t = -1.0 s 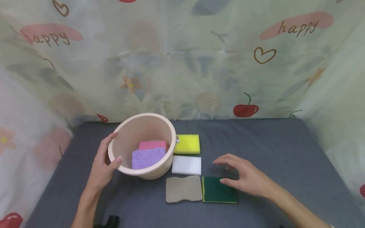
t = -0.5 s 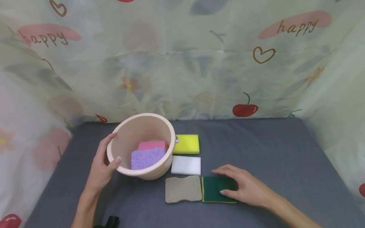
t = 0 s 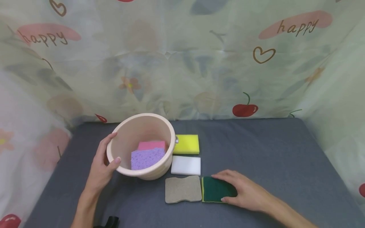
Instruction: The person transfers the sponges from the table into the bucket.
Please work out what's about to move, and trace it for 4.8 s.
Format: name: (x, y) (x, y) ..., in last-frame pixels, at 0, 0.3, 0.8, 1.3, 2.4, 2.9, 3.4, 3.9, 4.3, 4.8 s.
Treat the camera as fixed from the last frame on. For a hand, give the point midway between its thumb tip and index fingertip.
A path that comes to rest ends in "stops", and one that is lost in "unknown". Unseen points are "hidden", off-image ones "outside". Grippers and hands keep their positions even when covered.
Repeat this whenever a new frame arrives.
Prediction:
green and yellow scouring sponge: (219, 190) (219, 190) (219, 189) (222, 184) (218, 168) (209, 157) (197, 148) (187, 143) (180, 141) (172, 138)
right hand: (214, 185) (214, 188) (213, 188) (217, 182) (214, 167) (207, 157) (196, 148) (185, 144) (179, 141) (171, 138)

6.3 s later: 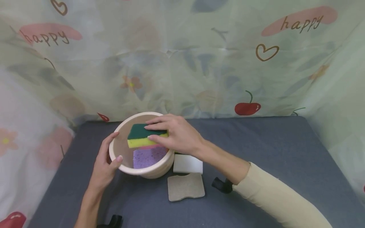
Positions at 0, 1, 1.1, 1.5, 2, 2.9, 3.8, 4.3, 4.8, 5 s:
right hand: (149, 134) (144, 132) (145, 132) (145, 131) (145, 133) (145, 132) (163, 126) (174, 125) (185, 127) (191, 128)

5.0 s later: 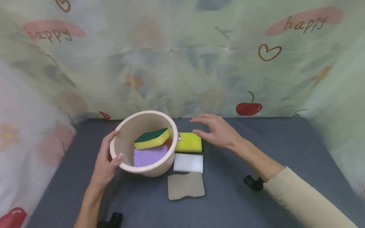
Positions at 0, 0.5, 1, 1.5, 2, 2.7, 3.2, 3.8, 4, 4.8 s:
bright yellow sponge: (189, 142) (189, 142) (189, 142) (189, 142) (189, 141) (195, 131) (197, 124) (195, 116) (193, 114) (176, 118)
right hand: (192, 128) (197, 132) (195, 137) (193, 140) (193, 139) (201, 131) (204, 125) (204, 117) (203, 115) (187, 118)

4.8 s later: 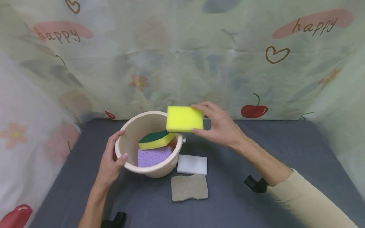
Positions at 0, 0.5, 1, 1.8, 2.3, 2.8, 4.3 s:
bright yellow sponge: (185, 119) (173, 125) (160, 131) (151, 141) (149, 144) (153, 151) (153, 150)
right hand: (192, 119) (180, 124) (169, 130) (158, 139) (157, 142) (155, 145) (186, 142)

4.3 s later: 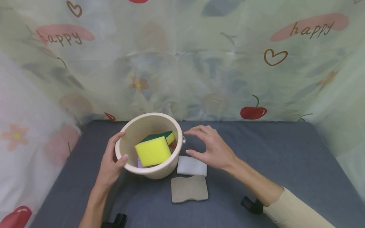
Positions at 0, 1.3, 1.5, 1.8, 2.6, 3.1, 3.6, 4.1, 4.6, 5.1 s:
white sponge: (192, 166) (192, 166) (192, 166) (192, 166) (191, 164) (192, 164) (193, 162) (197, 154) (199, 150) (202, 140)
right hand: (186, 143) (202, 157) (203, 160) (203, 163) (200, 161) (196, 162) (196, 161) (201, 154) (203, 150) (207, 142)

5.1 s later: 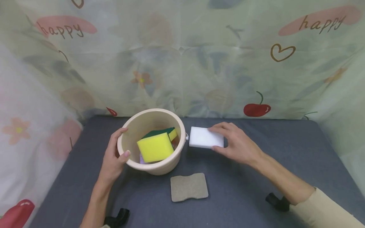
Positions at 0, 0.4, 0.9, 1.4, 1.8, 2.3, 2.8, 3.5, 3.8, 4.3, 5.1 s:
white sponge: (206, 137) (206, 132) (205, 123) (194, 120) (179, 121) (163, 123) (155, 125) (151, 125) (155, 130) stops
right hand: (209, 139) (209, 133) (209, 126) (198, 124) (185, 124) (169, 123) (162, 124) (157, 124) (157, 124) (159, 125) (174, 133)

